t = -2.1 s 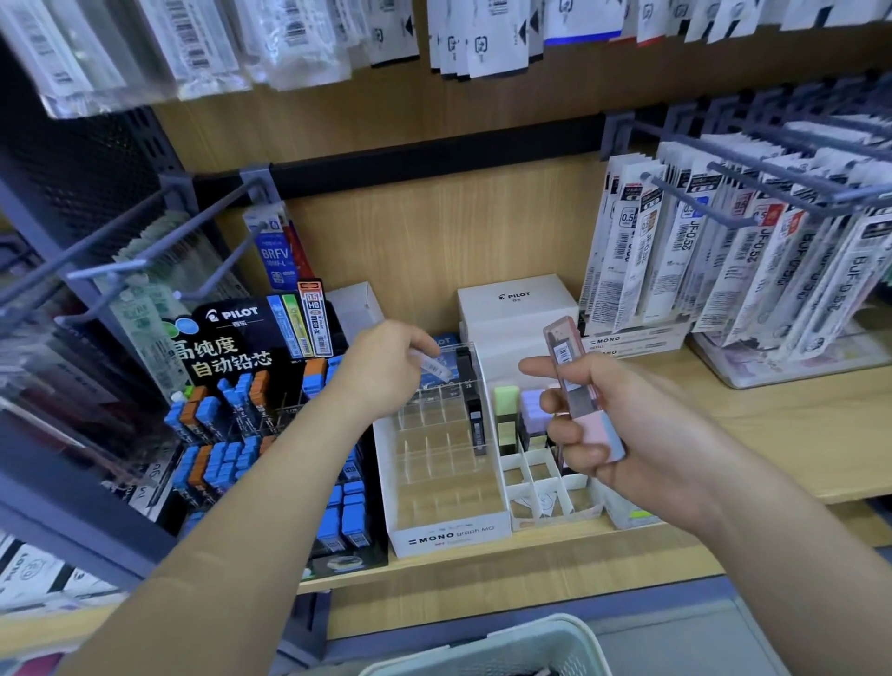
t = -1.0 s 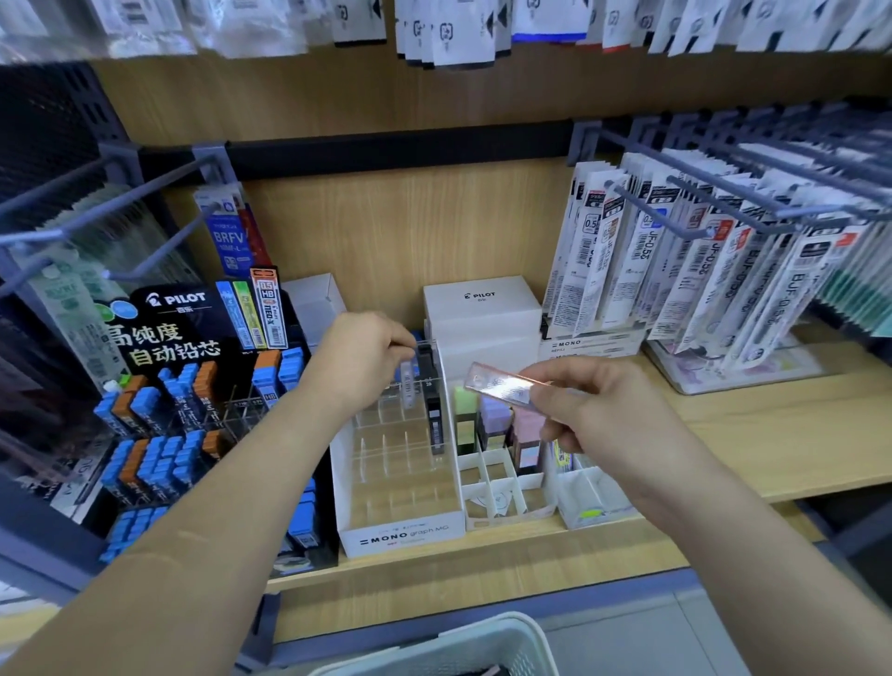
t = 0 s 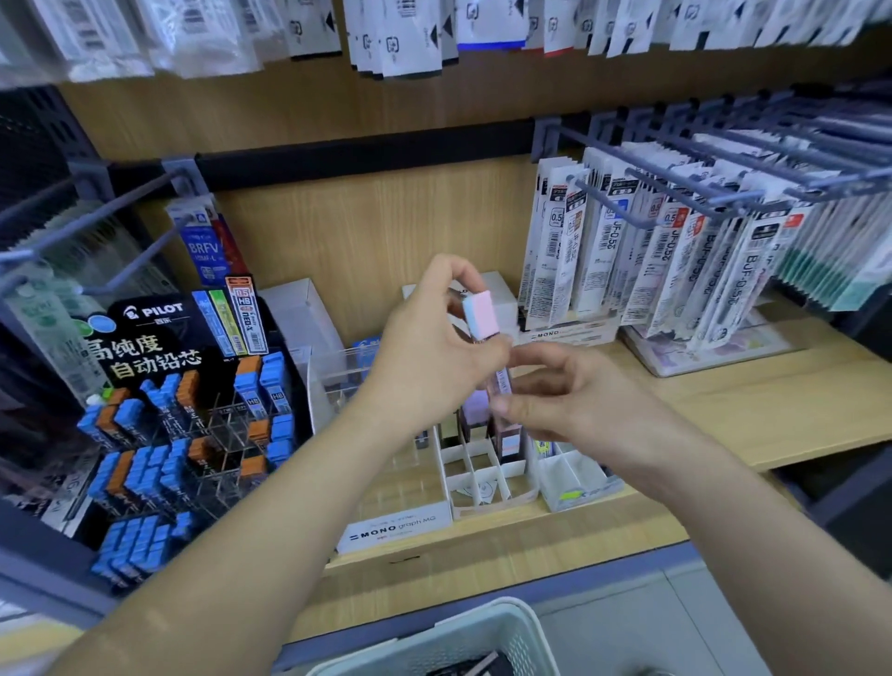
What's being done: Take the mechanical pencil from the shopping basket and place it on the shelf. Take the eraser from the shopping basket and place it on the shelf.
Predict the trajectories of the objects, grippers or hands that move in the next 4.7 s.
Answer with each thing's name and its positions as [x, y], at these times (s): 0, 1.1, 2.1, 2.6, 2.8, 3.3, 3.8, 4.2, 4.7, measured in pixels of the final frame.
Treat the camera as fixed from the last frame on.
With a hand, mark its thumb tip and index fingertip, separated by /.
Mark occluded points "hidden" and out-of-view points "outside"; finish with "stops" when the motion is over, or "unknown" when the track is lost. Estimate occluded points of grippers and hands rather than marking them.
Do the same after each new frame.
pink-capped lead case: [486, 342] [509, 425] stops
left hand: [508, 340]/[485, 295] [514, 416]/[513, 400] [476, 419]/[479, 428] outside outside outside outside outside outside
right hand: [487, 403]/[483, 371] [550, 467]/[523, 469] [546, 470]/[521, 474] outside outside outside/[461, 670] outside outside outside

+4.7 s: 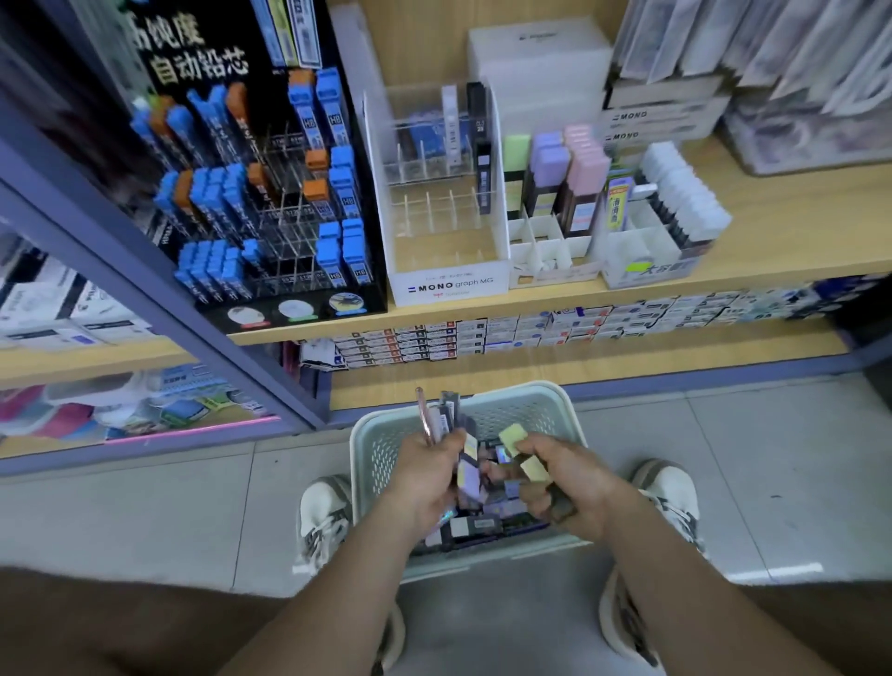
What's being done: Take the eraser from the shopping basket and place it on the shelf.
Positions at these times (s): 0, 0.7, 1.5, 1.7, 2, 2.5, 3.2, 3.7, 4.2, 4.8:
pink-capped lead case: [425, 420] [496, 327] [549, 191] [565, 150] [585, 115] [616, 85] [602, 134] [597, 180] [598, 174] [601, 185]
slim translucent lead case: [449, 414] hidden hidden hidden hidden [538, 80] [557, 122] [587, 159] [587, 141] [610, 138]
purple-capped lead case: [468, 471] [527, 388] [646, 201] [692, 140] [718, 111] [773, 106] [808, 131] [807, 123] [733, 191] [713, 209]
green-capped lead case: [531, 464] [534, 331] [704, 111] [747, 41] [788, 22] hidden hidden [819, 39] hidden hidden
left hand: [466, 432]/[469, 443] [507, 348]/[489, 326] [577, 215]/[599, 188] [588, 185]/[606, 149] [555, 174]/[565, 167] [616, 122]/[618, 48] [571, 124]/[584, 135] [589, 159]/[608, 131] [615, 141]/[585, 146] [635, 152]/[587, 154]
right hand: [511, 446]/[504, 457] [496, 337]/[471, 339] [569, 155]/[584, 156] [602, 117]/[612, 108] [640, 72]/[643, 67] [709, 47]/[726, 47] [757, 80]/[757, 88] [739, 74]/[756, 77] [669, 173]/[676, 162] [661, 184]/[663, 183]

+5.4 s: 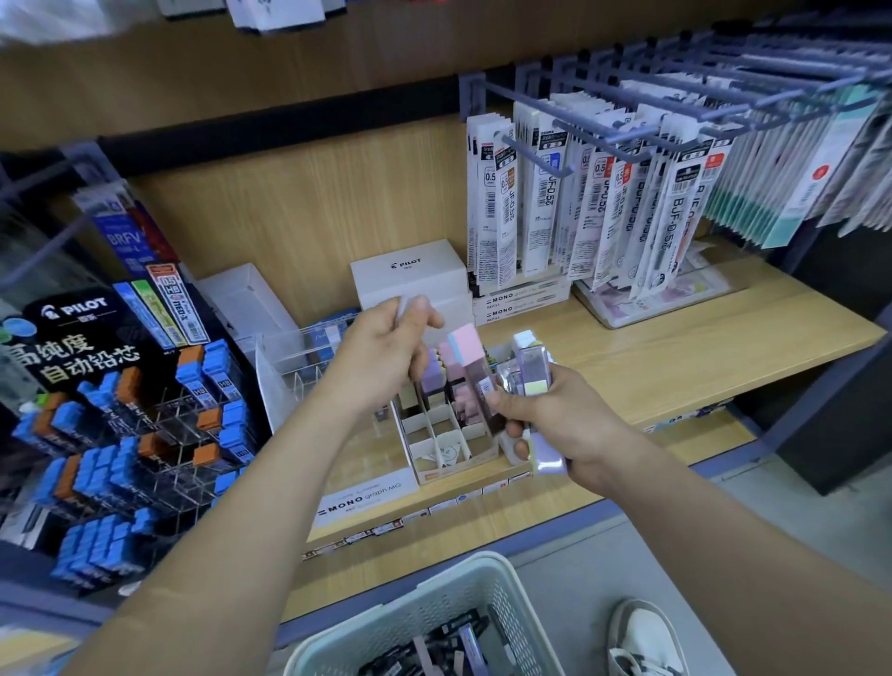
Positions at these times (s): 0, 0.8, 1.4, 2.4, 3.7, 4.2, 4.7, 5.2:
pink-capped lead case: [477, 374] [464, 389] [471, 398] hidden [472, 398] stops
slim translucent lead case: [404, 309] [431, 349] [460, 368] [443, 372] [500, 309] [503, 324] stops
white-capped lead case: hidden hidden [526, 352] [496, 372] [537, 331] [510, 354] [507, 358] hidden
purple-capped lead case: [539, 408] [534, 405] [557, 391] [569, 363] [654, 355] [661, 339] [637, 346] [570, 367]
left hand: [428, 301]/[442, 330] [470, 362]/[441, 364] [473, 371]/[482, 347] [484, 387]/[471, 389] [524, 313]/[539, 291] [505, 328]/[509, 331] [510, 325]/[501, 332] [516, 291]/[551, 300]
right hand: [485, 398]/[489, 389] [479, 407]/[476, 390] [518, 396]/[516, 385] [510, 355]/[523, 342] [605, 334]/[616, 333] [612, 314]/[626, 311] [605, 280]/[596, 318] [508, 345]/[515, 348]

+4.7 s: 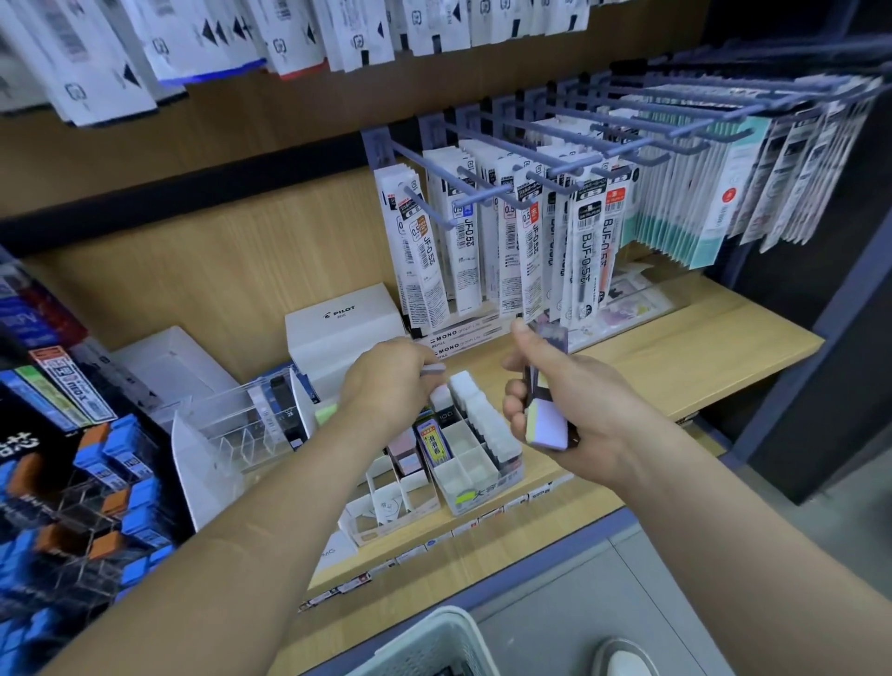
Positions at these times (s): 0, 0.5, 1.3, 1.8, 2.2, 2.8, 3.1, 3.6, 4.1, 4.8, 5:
slim translucent lead case: [432, 368] [411, 377] [305, 401] [247, 402] [256, 410] hidden hidden hidden hidden hidden hidden
purple-capped lead case: [546, 390] [475, 419] [384, 417] [373, 416] [369, 431] [332, 387] [322, 398] [300, 415] [319, 437] [345, 422] [342, 423]
green-capped lead case: hidden hidden hidden hidden hidden [401, 415] [419, 378] [453, 376] [468, 366] [463, 371] [452, 392]
white-capped lead case: hidden hidden hidden hidden hidden [398, 440] [425, 427] [454, 419] [442, 387] [438, 389] [424, 404]
left hand: [442, 368]/[434, 375] [420, 344]/[457, 350] [281, 389]/[293, 375] [223, 378]/[233, 367] [247, 396]/[250, 385] [332, 425]/[322, 397] [295, 414]/[294, 388] [277, 406]/[277, 368] [327, 440]/[323, 403] [355, 416]/[334, 429] [354, 413]/[332, 429]
right hand: [507, 326]/[505, 364] [414, 401]/[422, 403] [323, 407]/[346, 396] [329, 366]/[346, 388] [334, 362]/[336, 401] [366, 321]/[362, 383] [363, 377]/[369, 382] [401, 387]/[401, 378] [423, 378]/[420, 346] [418, 375]/[403, 348] [396, 394]/[386, 378]

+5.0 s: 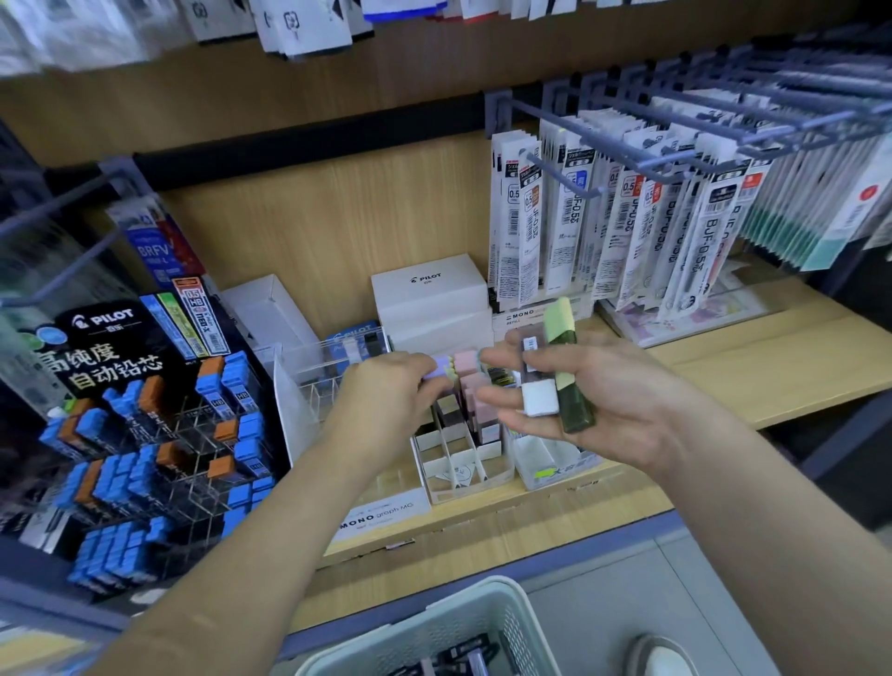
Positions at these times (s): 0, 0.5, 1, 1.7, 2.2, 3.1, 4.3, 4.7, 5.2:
purple-capped lead case: [442, 383] [440, 383] [440, 390] [449, 410] stops
green-capped lead case: [567, 365] [555, 390] [553, 390] [534, 393] [475, 365] [413, 386] hidden hidden hidden
white-capped lead case: [535, 374] [530, 401] [519, 398] [504, 400] [509, 430] [530, 370] [500, 356] [519, 330] [523, 354]
left hand: [451, 375]/[425, 389] [444, 387]/[412, 396] [446, 371]/[427, 378] [441, 353]/[446, 360] [440, 295]/[440, 325] [403, 360]/[416, 337] [471, 328]/[507, 308] [491, 355]/[499, 331] [535, 346]/[532, 330]
right hand: [511, 360]/[495, 344] [505, 389]/[499, 381] [495, 378]/[502, 378] [491, 345]/[463, 363] [474, 321]/[446, 373] [504, 348]/[485, 350] [497, 351]/[483, 342] [511, 348]/[499, 344] [610, 378]/[600, 375]

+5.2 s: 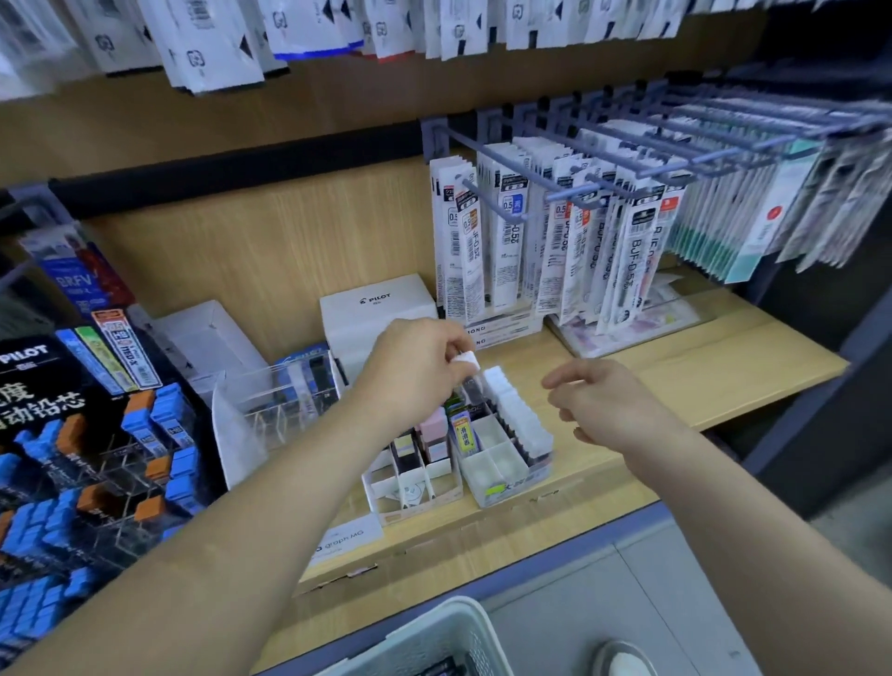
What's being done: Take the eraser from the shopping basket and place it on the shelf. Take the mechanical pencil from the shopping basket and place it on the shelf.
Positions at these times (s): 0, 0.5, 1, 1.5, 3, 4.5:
white-capped lead case: [467, 374] [475, 397] stops
white-capped lead case: hidden hidden hidden hidden outside [384, 453]
bunch of slim black and pink lead cases: hidden hidden hidden hidden outside [339, 569]
left hand: [478, 365]/[475, 349] [484, 379]/[488, 381] [436, 412]/[442, 435] outside outside [379, 558]/[372, 564]
right hand: [550, 394]/[540, 391] [539, 414]/[524, 408] [518, 414]/[501, 415] outside outside [381, 451]/[360, 461]

